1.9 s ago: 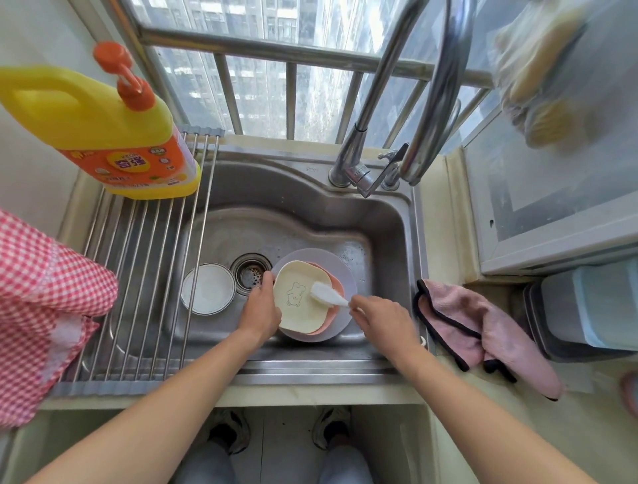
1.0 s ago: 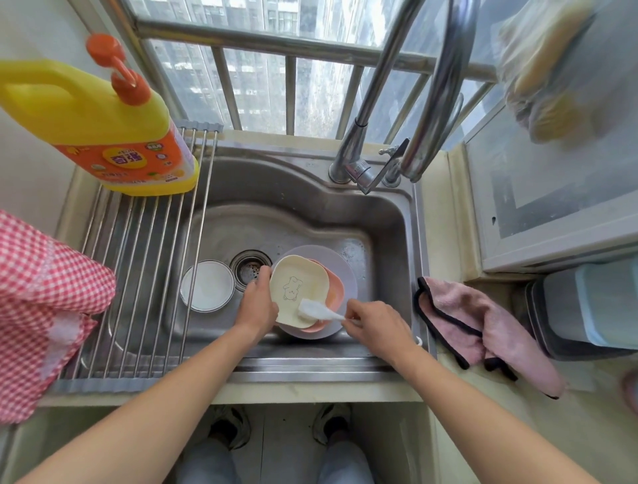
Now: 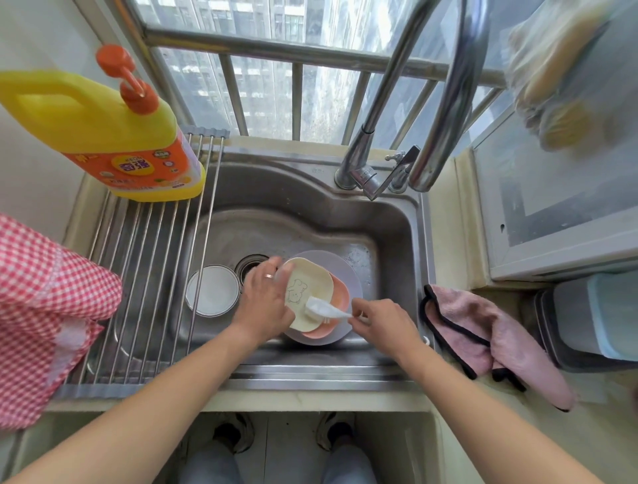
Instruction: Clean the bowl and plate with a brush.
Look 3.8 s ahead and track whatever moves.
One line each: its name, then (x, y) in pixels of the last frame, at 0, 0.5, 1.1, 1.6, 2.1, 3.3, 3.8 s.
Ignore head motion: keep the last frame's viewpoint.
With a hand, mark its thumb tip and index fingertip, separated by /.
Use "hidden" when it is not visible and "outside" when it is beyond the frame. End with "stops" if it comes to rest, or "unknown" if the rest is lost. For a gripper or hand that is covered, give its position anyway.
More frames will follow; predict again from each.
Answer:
cream square dish with bear drawing: (306, 292) (303, 299) (288, 307) (293, 313) (297, 313) (297, 301) (298, 306)
white dish brush: (336, 312) (346, 302) (329, 298) (330, 291) (324, 292) (331, 277) (333, 280)
left hand: (283, 314)/(292, 269) (264, 315)/(281, 319) (259, 292)/(263, 307) (266, 295)/(275, 299) (273, 291)/(281, 294) (275, 297)/(282, 291) (274, 297)/(282, 292)
right hand: (353, 321)/(363, 318) (366, 310)/(375, 316) (340, 312)/(341, 304) (349, 304)/(345, 304) (343, 306)/(339, 305) (348, 288)/(345, 288) (348, 292)/(345, 289)

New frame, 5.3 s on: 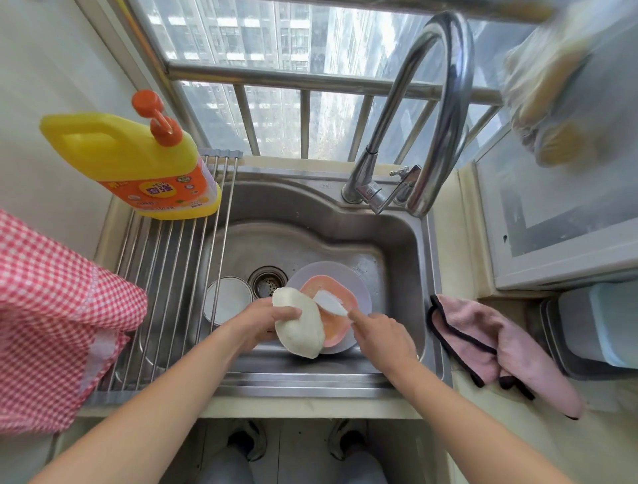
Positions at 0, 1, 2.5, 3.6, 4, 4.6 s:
cream square dish with bear drawing: (299, 322) (307, 315) (305, 318) (308, 316) (302, 297) (305, 310)
white dish brush: (341, 309) (318, 287) (316, 310) (329, 312) (329, 312) (349, 312)
left hand: (299, 314)/(299, 309) (302, 329)/(303, 295) (296, 313)/(292, 301) (292, 304)/(293, 299) (283, 288)/(286, 287) (298, 316)/(299, 309)
right hand: (358, 325)/(352, 310) (340, 294)/(336, 296) (335, 326)/(331, 325) (345, 329)/(342, 332) (348, 329)/(344, 329) (363, 323)/(361, 321)

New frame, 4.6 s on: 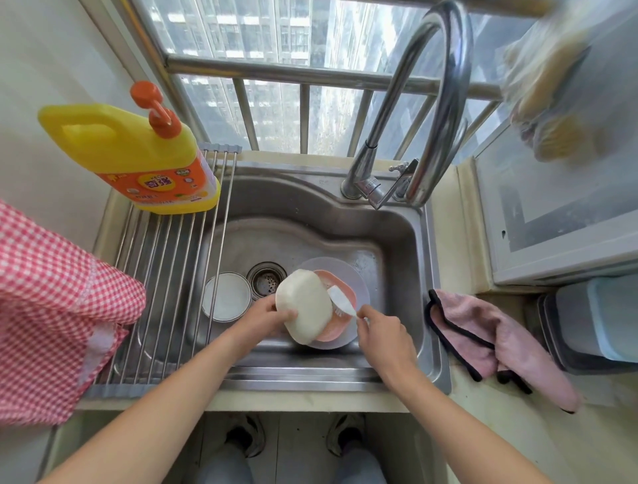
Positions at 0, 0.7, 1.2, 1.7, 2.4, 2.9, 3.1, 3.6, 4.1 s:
cream square dish with bear drawing: (304, 305) (301, 305) (301, 294) (301, 290) (299, 297) (298, 296) (304, 299) stops
white dish brush: (348, 307) (344, 290) (326, 276) (336, 273) (348, 305) (349, 304) (350, 300) (335, 273) (347, 274)
left hand: (297, 311)/(298, 304) (302, 316)/(300, 302) (298, 312)/(294, 297) (300, 313)/(298, 296) (304, 320)/(285, 292) (295, 267)/(293, 274) (298, 290)/(291, 286) (296, 322)/(306, 299) (295, 323)/(303, 296)
right hand: (362, 318)/(359, 316) (354, 301)/(352, 301) (350, 288)/(347, 291) (356, 283)/(351, 286) (365, 314)/(363, 314) (364, 317)/(359, 306) (364, 312)/(361, 309) (359, 284)/(354, 285) (364, 278)/(360, 280)

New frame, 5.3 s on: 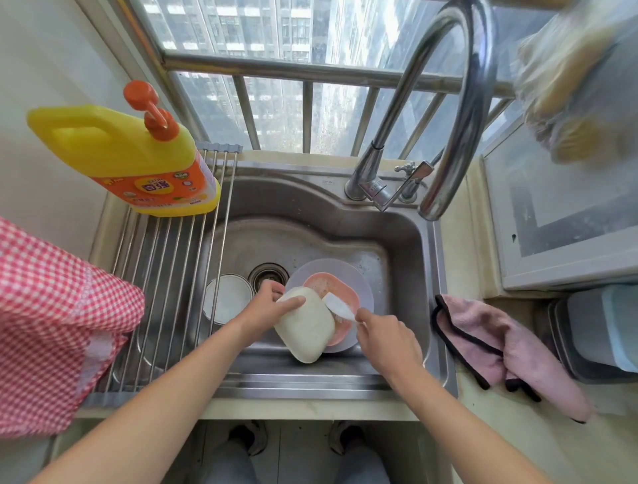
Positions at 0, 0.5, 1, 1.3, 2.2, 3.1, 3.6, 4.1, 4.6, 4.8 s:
cream square dish with bear drawing: (304, 323) (305, 320) (304, 319) (304, 312) (301, 305) (253, 278) (276, 251) stops
white dish brush: (347, 312) (322, 288) (332, 287) (336, 283) (327, 308) (334, 312) (330, 302) (346, 304) stops
left hand: (304, 302)/(286, 291) (301, 317)/(299, 302) (302, 319)/(302, 301) (303, 310)/(301, 295) (293, 294)/(290, 292) (263, 298)/(275, 292) (263, 277)/(273, 271) (284, 305)/(292, 305) (288, 306)/(294, 305) (286, 307)/(288, 301)
right hand: (364, 322)/(359, 318) (347, 301)/(343, 301) (355, 295)/(351, 299) (358, 290)/(355, 294) (351, 322)/(345, 324) (350, 325)/(346, 322) (341, 317)/(340, 310) (357, 318)/(355, 307) stops

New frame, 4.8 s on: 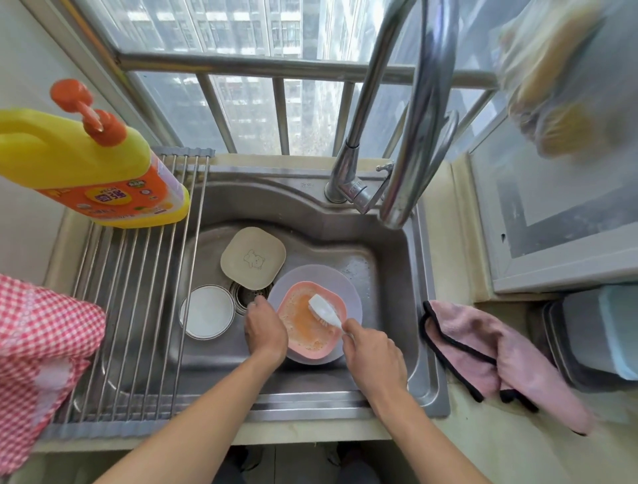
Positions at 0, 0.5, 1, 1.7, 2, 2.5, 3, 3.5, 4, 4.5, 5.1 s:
white dish brush: (332, 317) (329, 317) (327, 316) (339, 321) (324, 318) (335, 322) (308, 340) (312, 317) (335, 338) (326, 337) (318, 339)
left hand: (268, 318)/(270, 311) (272, 318)/(274, 317) (268, 321)/(274, 315) (270, 330)/(276, 325) (276, 334)/(286, 334) (270, 313)/(277, 321) (268, 324)/(275, 332) (269, 319)/(274, 320) (265, 322)/(271, 316) (261, 324)/(265, 318) (265, 328)/(270, 323)
right hand: (345, 332)/(343, 321) (343, 331)/(341, 326) (341, 329)/(335, 314) (366, 346)/(347, 323) (346, 327)/(340, 320) (357, 325)/(348, 324) (325, 344)/(319, 340) (335, 330)/(325, 323) (353, 338)/(347, 332) (345, 344)/(339, 338) (339, 348)/(335, 343)

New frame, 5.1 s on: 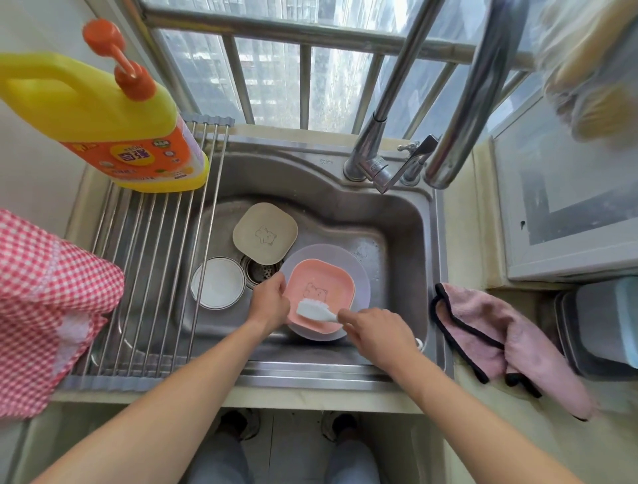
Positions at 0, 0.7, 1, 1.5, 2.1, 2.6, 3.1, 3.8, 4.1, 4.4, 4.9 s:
white dish brush: (328, 314) (341, 317) (340, 315) (342, 287) (346, 292) (345, 294) (338, 292) (348, 300) (342, 316) (338, 323) (349, 299)
left hand: (275, 302)/(280, 297) (276, 301)/(280, 296) (275, 301)/(279, 297) (275, 304)/(280, 297) (277, 304)/(281, 297) (284, 302)/(287, 294) (288, 304)/(292, 312) (283, 296)/(288, 290) stops
right hand: (349, 324)/(344, 319) (362, 325)/(358, 320) (361, 326)/(356, 321) (368, 301)/(350, 282) (378, 296)/(359, 287) (372, 310)/(353, 295) (359, 314)/(346, 291) (378, 310)/(359, 299) (372, 320)/(358, 314) (361, 329)/(353, 324) (380, 315)/(359, 301)

